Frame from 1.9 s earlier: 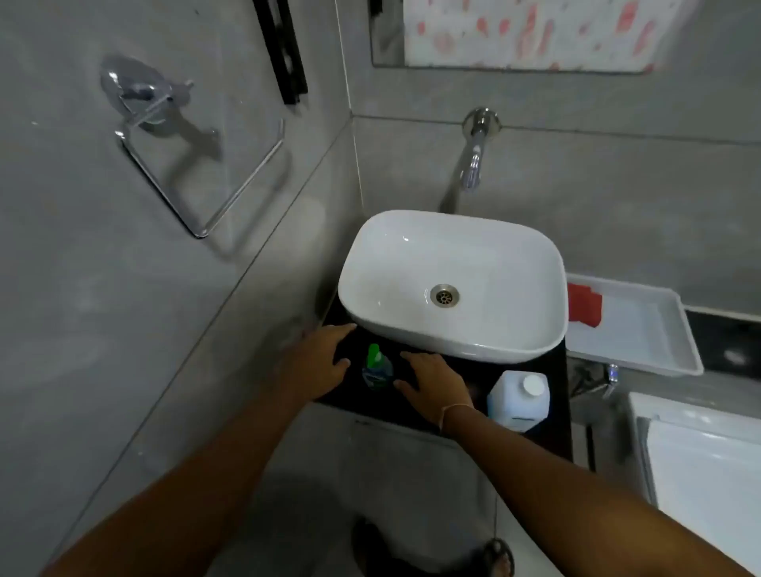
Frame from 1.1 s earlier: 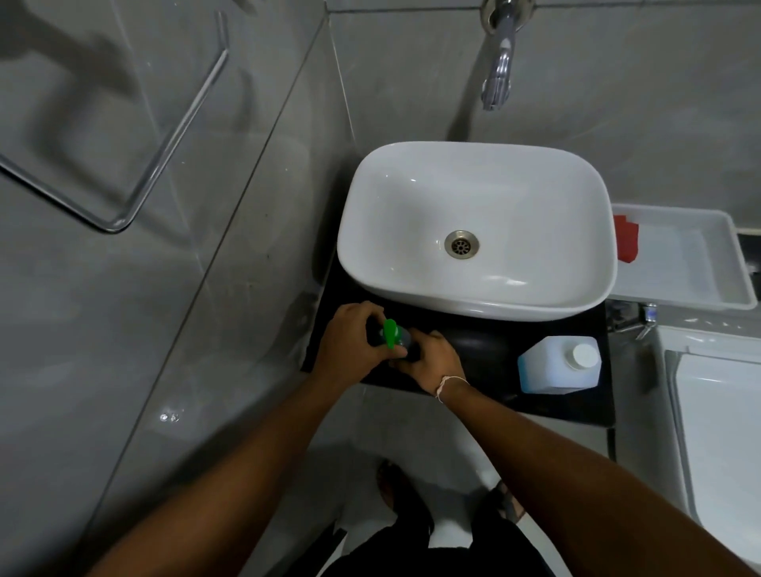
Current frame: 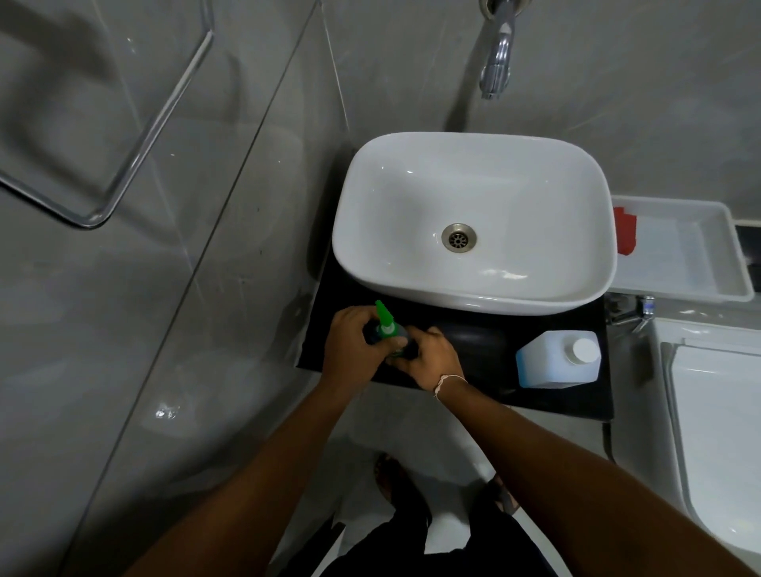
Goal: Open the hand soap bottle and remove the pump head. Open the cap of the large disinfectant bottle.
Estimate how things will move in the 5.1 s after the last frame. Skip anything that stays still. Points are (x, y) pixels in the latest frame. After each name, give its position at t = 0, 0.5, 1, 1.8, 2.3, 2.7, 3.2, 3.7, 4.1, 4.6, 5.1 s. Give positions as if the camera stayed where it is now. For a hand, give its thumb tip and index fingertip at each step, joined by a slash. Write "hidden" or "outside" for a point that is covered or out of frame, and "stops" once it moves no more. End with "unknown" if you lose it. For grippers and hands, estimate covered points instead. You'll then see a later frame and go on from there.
green pump head with tube: (386, 320) (385, 320) (390, 329) (324, 282) (339, 308) (338, 305) (338, 310) stops
left hand: (401, 342)/(387, 325) (396, 348)/(384, 304) (395, 343)/(392, 315) (337, 286)/(327, 294) (354, 319)/(338, 321) (352, 315)/(336, 314) (364, 307)/(358, 294) (596, 357)/(602, 324) (582, 358)/(601, 332) (569, 363)/(597, 335) (596, 359)/(607, 333)
right hand: (387, 361)/(398, 333) (389, 360)/(397, 333) (388, 362)/(398, 336) (389, 361)/(399, 337) (393, 363)/(401, 339) (392, 363)/(400, 337) (440, 379)/(453, 349) (547, 411)/(577, 399) (544, 384)/(566, 336) stops

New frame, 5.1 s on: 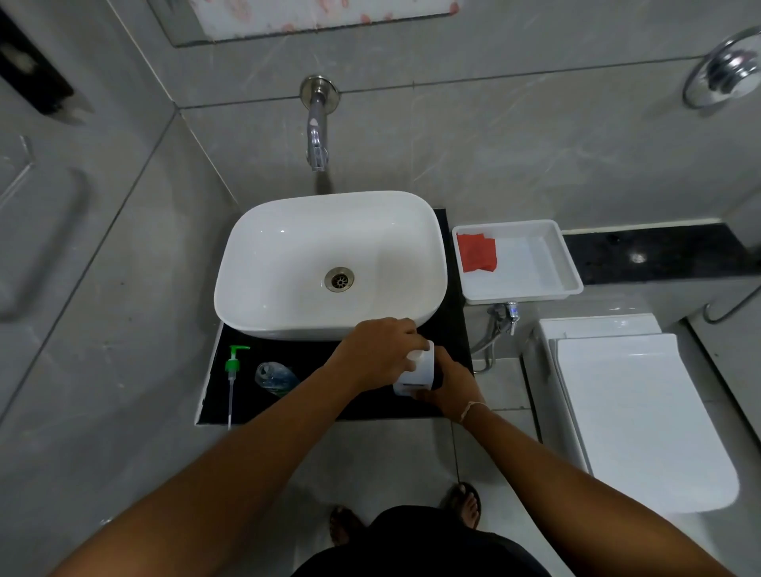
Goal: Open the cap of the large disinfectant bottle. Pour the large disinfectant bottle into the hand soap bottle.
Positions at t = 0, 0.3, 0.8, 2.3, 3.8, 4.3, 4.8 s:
clear Dettol hand soap bottle: (276, 379) (276, 379) (276, 379) (273, 378) (367, 329) (360, 333) (359, 332)
large translucent disinfectant bottle: (416, 370) (416, 369) (418, 369) (413, 375) (482, 211) (480, 201) (478, 193)
small white screw cap: (414, 356) (395, 358) (367, 362) (374, 387) stops
left hand: (419, 358)/(428, 336) (430, 354)/(419, 330) (376, 364)/(367, 352) (292, 399)/(279, 372) (396, 351)/(381, 297) (392, 355)/(378, 294) (390, 353)/(375, 294)
right hand: (406, 392)/(425, 349) (405, 391)/(424, 351) (413, 397)/(430, 355) (390, 401)/(417, 364) (488, 239)/(498, 166) (480, 219)/(494, 155) (470, 210)/(493, 150)

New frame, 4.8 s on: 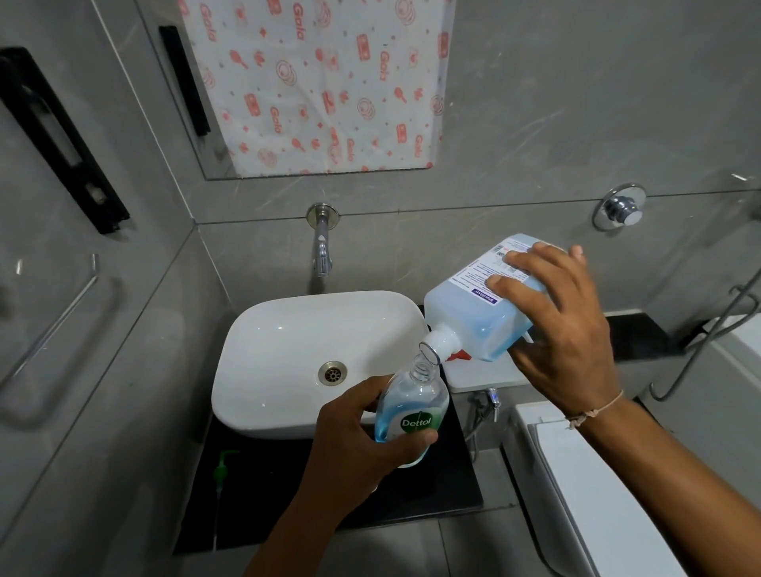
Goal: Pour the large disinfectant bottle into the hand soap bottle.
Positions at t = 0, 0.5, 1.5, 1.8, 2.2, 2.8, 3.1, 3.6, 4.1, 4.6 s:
large translucent disinfectant bottle: (487, 300) (487, 296) (482, 293) (483, 292) (484, 293) (482, 292) (481, 290) (481, 285) (482, 279) (481, 275)
right hand: (486, 312)/(497, 272) (482, 309)/(495, 268) (482, 302)/(489, 265) (483, 300)/(488, 267) (482, 303)/(487, 267) (483, 300)/(489, 267) (478, 300)/(487, 266) (478, 297)/(487, 260) (478, 287)/(489, 254) (478, 283)/(486, 252)

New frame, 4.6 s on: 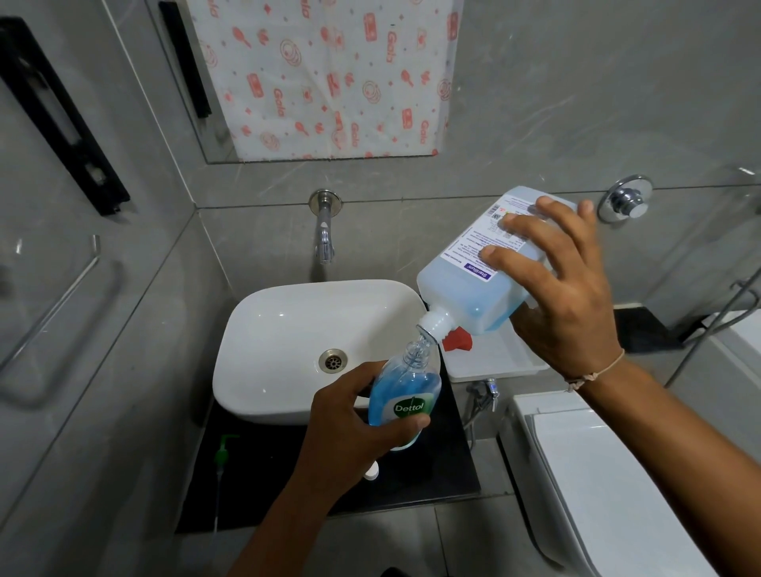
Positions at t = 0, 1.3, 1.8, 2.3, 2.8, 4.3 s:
clear Dettol hand soap bottle: (405, 397) (406, 401) (406, 403) (403, 405) (403, 403) (388, 408)
large translucent disinfectant bottle: (487, 263) (484, 271) (484, 270) (480, 268) (475, 261) (448, 289)
left hand: (425, 414)/(406, 371) (427, 418)/(406, 376) (425, 420)/(405, 377) (423, 420)/(402, 377) (422, 419)/(401, 376) (409, 426)/(387, 378)
right hand: (485, 271)/(493, 240) (481, 279)/(485, 248) (478, 279)/(482, 250) (475, 278)/(477, 251) (470, 271)/(470, 244) (461, 296)/(450, 264)

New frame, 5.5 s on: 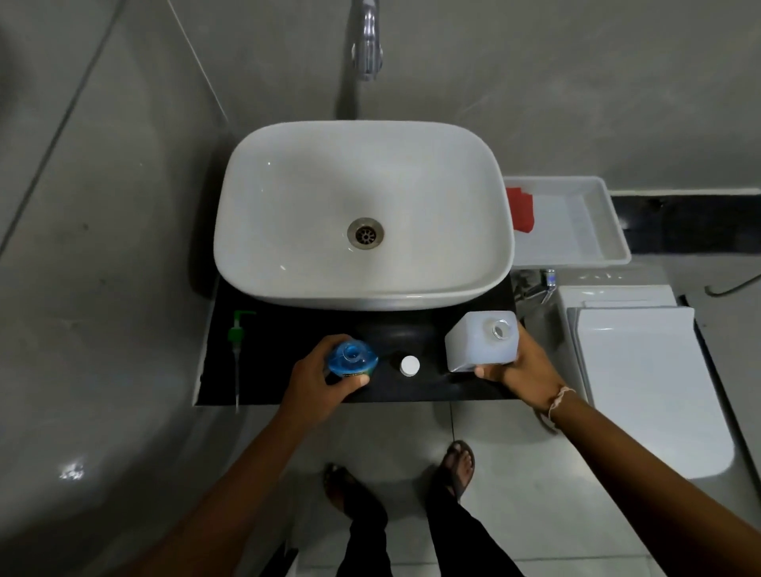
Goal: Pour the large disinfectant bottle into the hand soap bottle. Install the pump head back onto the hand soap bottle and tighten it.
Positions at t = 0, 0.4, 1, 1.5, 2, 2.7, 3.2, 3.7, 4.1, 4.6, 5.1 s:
green pump head with tube: (237, 334) (237, 334) (238, 329) (223, 312) (313, 311) (340, 355) (348, 342) (348, 350) (349, 358) (346, 359) (341, 360)
left hand: (368, 379)/(357, 346) (360, 382)/(352, 341) (257, 335)/(228, 334) (242, 318)/(220, 306) (334, 325)/(318, 296) (343, 376)/(330, 325) (343, 363)/(342, 334) (361, 369)/(339, 340) (351, 368)/(344, 339) (352, 374)/(338, 330) (353, 375)/(332, 329)
right hand: (480, 375)/(487, 324) (482, 384)/(497, 335) (339, 387)/(364, 335) (339, 384)/(357, 352) (341, 385)/(355, 345) (340, 378)/(351, 343) (342, 375)/(353, 343) (346, 373)/(354, 343) (342, 378)/(354, 343) stops

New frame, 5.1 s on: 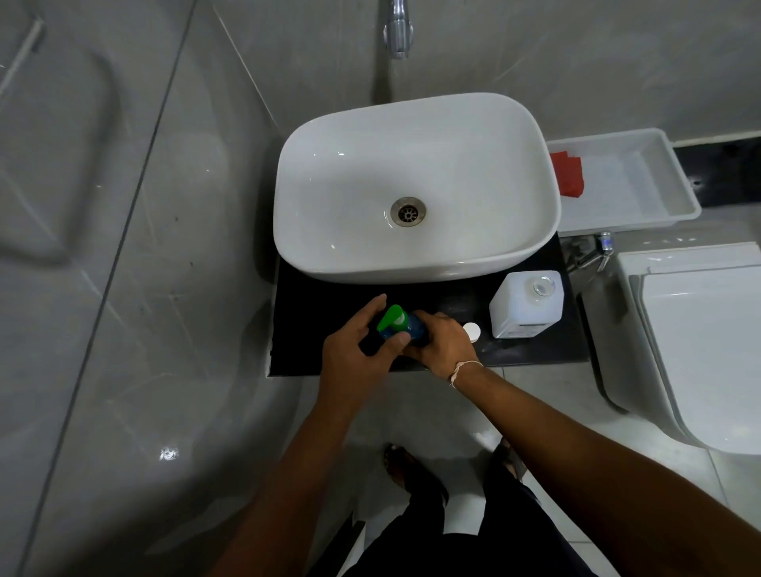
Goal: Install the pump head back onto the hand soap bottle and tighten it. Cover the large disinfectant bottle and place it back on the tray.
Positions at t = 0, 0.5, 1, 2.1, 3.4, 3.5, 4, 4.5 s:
clear Dettol hand soap bottle: (405, 330) (407, 331) (402, 330) (290, 333) (281, 338) stops
green pump head with tube: (394, 319) (395, 317) (394, 318) (266, 322) (250, 330) stops
large translucent disinfectant bottle: (526, 305) (526, 305) (526, 305) (526, 305) (525, 305) (525, 303) (529, 307) (567, 306)
small white screw cap: (471, 332) (471, 332) (471, 332) (471, 332) (480, 340) (476, 339) (533, 289) hidden
left hand: (405, 336)/(383, 297) (400, 318)/(385, 308) (363, 337)/(351, 314) (327, 405)/(304, 365) (490, 352)/(485, 328) (484, 345)/(478, 328) (558, 290)/(540, 263) (596, 279)/(559, 244)
right hand: (396, 348)/(405, 318) (398, 348)/(407, 317) (396, 350)/(405, 319) (295, 353)/(297, 324) (514, 343)/(549, 286) (513, 335)/(536, 276) (518, 333)/(530, 288) (557, 336)/(566, 287)

